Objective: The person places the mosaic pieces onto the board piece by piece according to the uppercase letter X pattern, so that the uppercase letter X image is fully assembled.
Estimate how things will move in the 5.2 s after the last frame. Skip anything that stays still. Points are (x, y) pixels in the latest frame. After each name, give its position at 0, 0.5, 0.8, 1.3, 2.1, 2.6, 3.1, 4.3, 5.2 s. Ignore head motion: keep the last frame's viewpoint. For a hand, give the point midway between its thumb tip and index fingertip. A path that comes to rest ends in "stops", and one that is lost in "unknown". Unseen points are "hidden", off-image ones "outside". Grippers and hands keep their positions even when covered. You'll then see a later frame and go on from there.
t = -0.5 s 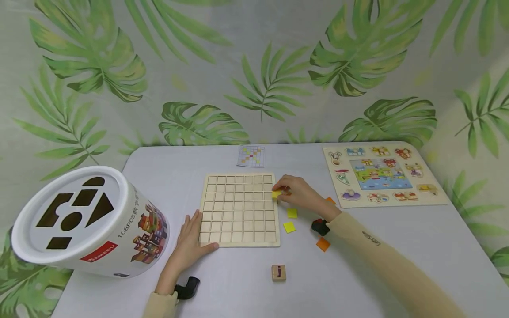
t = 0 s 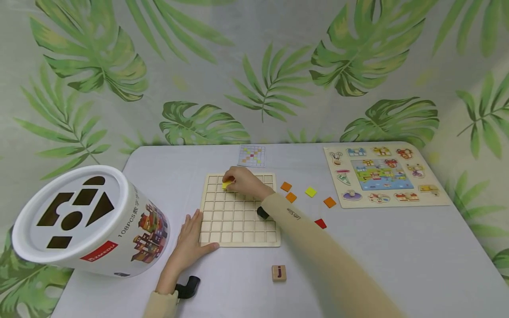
orange square mosaic tile: (286, 186) (286, 186) (286, 186) (287, 187) (274, 183) (259, 187) stops
yellow square mosaic tile: (311, 192) (311, 192) (311, 192) (311, 192) (311, 192) (311, 192) hidden (275, 187) (230, 196)
right hand: (228, 185) (223, 187) (233, 183) (288, 185) (275, 185) (261, 187) (283, 181) (276, 187) (233, 197)

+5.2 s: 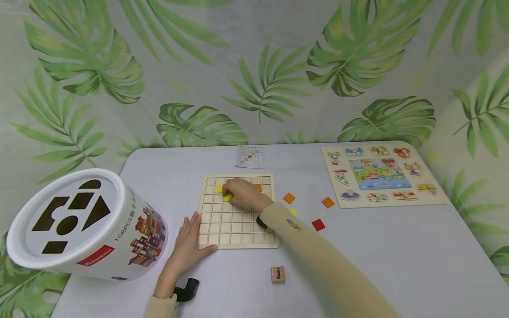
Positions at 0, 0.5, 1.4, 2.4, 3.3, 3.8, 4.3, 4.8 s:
orange square mosaic tile: (289, 198) (289, 198) (290, 197) (247, 196) stops
red square mosaic tile: (318, 225) (318, 225) (318, 225) (318, 225) (318, 225) (319, 226) (293, 215) (246, 205)
right hand: (231, 198) (263, 187) (290, 200) (249, 197) (307, 209) (321, 226) (295, 216) (248, 206)

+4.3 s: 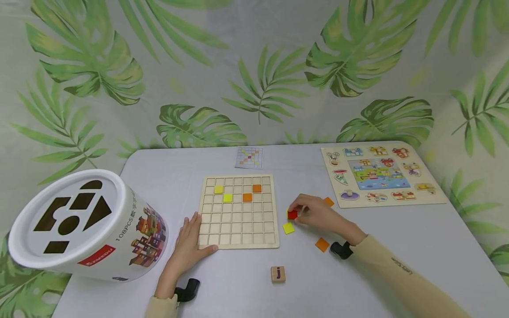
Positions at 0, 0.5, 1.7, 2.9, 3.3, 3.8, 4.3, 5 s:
red square mosaic tile: (293, 215) (246, 205) (237, 207) stops
orange square mosaic tile: (328, 201) (328, 201) hidden (291, 199) (246, 209) (226, 217) stops
right hand: (294, 216) (248, 206) (306, 195) (294, 200) (249, 210) (229, 217) (236, 213) (295, 215)

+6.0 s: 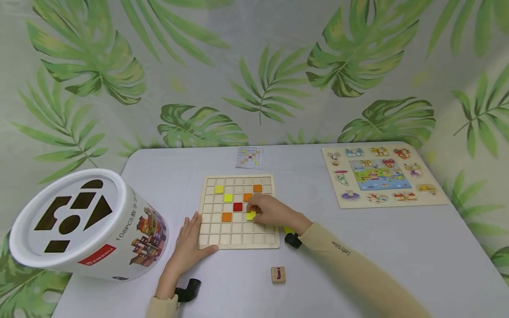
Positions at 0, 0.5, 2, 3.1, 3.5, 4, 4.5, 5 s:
orange square mosaic tile: hidden hidden (307, 234) (218, 226) stops
right hand: (255, 216) (251, 217) (309, 234) (222, 226) (219, 228) (240, 218) (293, 228) (285, 224)

